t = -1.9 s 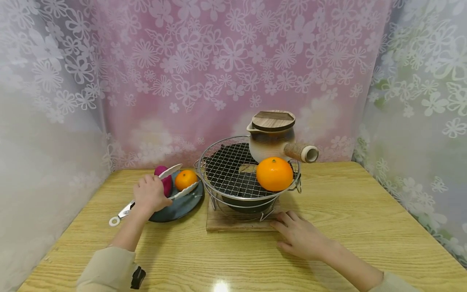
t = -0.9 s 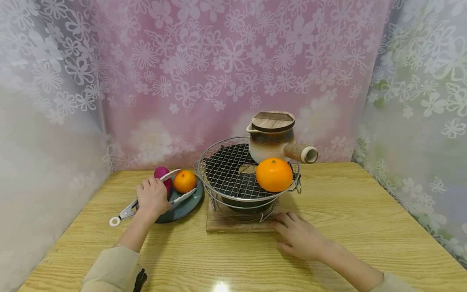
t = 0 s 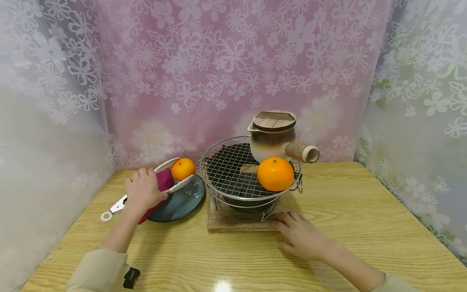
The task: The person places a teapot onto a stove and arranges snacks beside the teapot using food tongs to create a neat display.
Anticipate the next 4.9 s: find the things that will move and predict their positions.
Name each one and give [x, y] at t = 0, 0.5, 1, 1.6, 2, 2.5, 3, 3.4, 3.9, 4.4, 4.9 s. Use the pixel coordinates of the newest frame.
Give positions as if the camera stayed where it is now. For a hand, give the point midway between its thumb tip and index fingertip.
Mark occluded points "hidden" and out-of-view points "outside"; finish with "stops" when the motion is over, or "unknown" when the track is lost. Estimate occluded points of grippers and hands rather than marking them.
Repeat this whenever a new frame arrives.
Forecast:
metal tongs with white tips: [170, 191] [164, 184] [160, 181] [172, 182] [180, 185] [194, 194] [201, 199] [204, 200] stops
orange: [183, 170] [178, 163] [180, 156] [197, 153] [208, 156] [225, 166] [234, 173] [237, 175] stops
left hand: [164, 187] [157, 180] [156, 174] [167, 171] [176, 173] [190, 179] [198, 184] [201, 184] stops

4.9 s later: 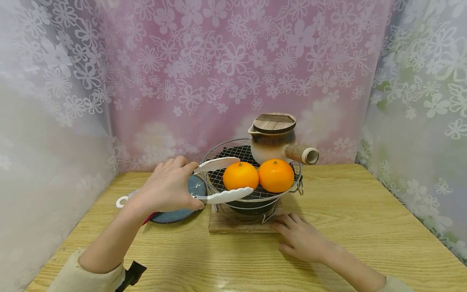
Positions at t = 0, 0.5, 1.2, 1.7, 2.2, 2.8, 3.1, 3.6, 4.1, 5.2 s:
metal tongs with white tips: [208, 200] [208, 202] [201, 194] [196, 191] [177, 179] [167, 184] [165, 191] [162, 196] [160, 199] [161, 206]
left hand: [205, 184] [205, 185] [197, 182] [194, 179] [176, 172] [164, 180] [162, 188] [156, 197] [154, 202] [155, 209]

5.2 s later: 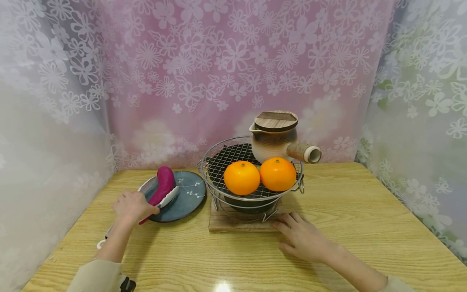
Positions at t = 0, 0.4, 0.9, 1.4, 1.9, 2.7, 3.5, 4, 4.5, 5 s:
metal tongs with white tips: [161, 205] [160, 206] [159, 206] [157, 205] [157, 204] [157, 200] [156, 196] [155, 192] [156, 190] [156, 187]
purple sweet potato: [162, 192] [163, 191] [163, 189] [163, 188] [163, 188] [163, 184] [162, 178] [161, 175] [163, 172] [163, 170]
left hand: [154, 208] [154, 207] [152, 208] [153, 207] [152, 207] [151, 203] [150, 198] [150, 196] [150, 193] [150, 189]

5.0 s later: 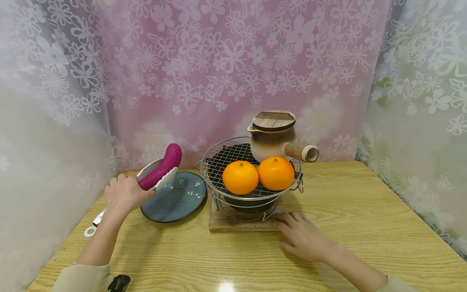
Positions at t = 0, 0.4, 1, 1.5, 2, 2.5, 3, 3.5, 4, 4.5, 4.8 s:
metal tongs with white tips: [156, 187] [156, 185] [157, 181] [158, 179] [160, 175] [162, 172] [165, 168] [170, 165] [175, 164] [182, 163] [186, 164]
purple sweet potato: [162, 170] [163, 167] [164, 163] [165, 160] [168, 156] [170, 152] [173, 149] [178, 146] [184, 145] [192, 143] [196, 144]
left hand: [151, 190] [151, 188] [152, 184] [153, 181] [156, 178] [157, 174] [160, 171] [165, 168] [170, 167] [177, 165] [182, 165]

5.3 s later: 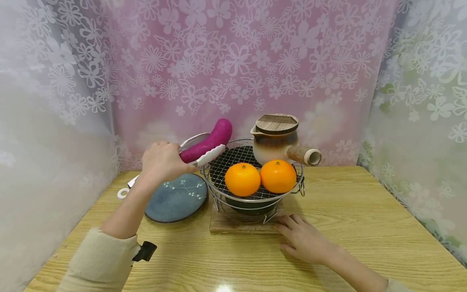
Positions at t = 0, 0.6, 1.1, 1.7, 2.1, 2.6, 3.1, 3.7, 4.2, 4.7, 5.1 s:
metal tongs with white tips: [197, 163] [206, 165] [212, 166] [217, 166] [220, 166] [221, 167] [223, 167] [224, 166] [224, 167] [219, 168] [211, 165]
purple sweet potato: [209, 144] [219, 146] [225, 147] [229, 148] [232, 149] [233, 149] [233, 151] [232, 151] [232, 152] stops
left hand: [193, 165] [203, 167] [208, 168] [213, 169] [216, 169] [217, 171] [218, 171] [220, 171] [219, 173] [214, 172] [210, 166]

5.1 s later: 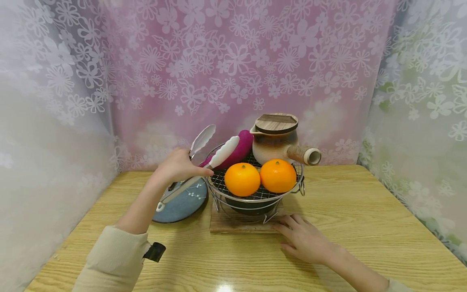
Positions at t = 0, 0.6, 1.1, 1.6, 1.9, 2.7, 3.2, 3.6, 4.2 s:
metal tongs with white tips: [211, 165] [191, 170] [177, 178] [170, 188] [167, 194] [167, 215] [168, 223] [175, 232] [181, 243]
left hand: [210, 166] [193, 167] [179, 174] [171, 185] [168, 191] [166, 207] [168, 215] [175, 222] [181, 230]

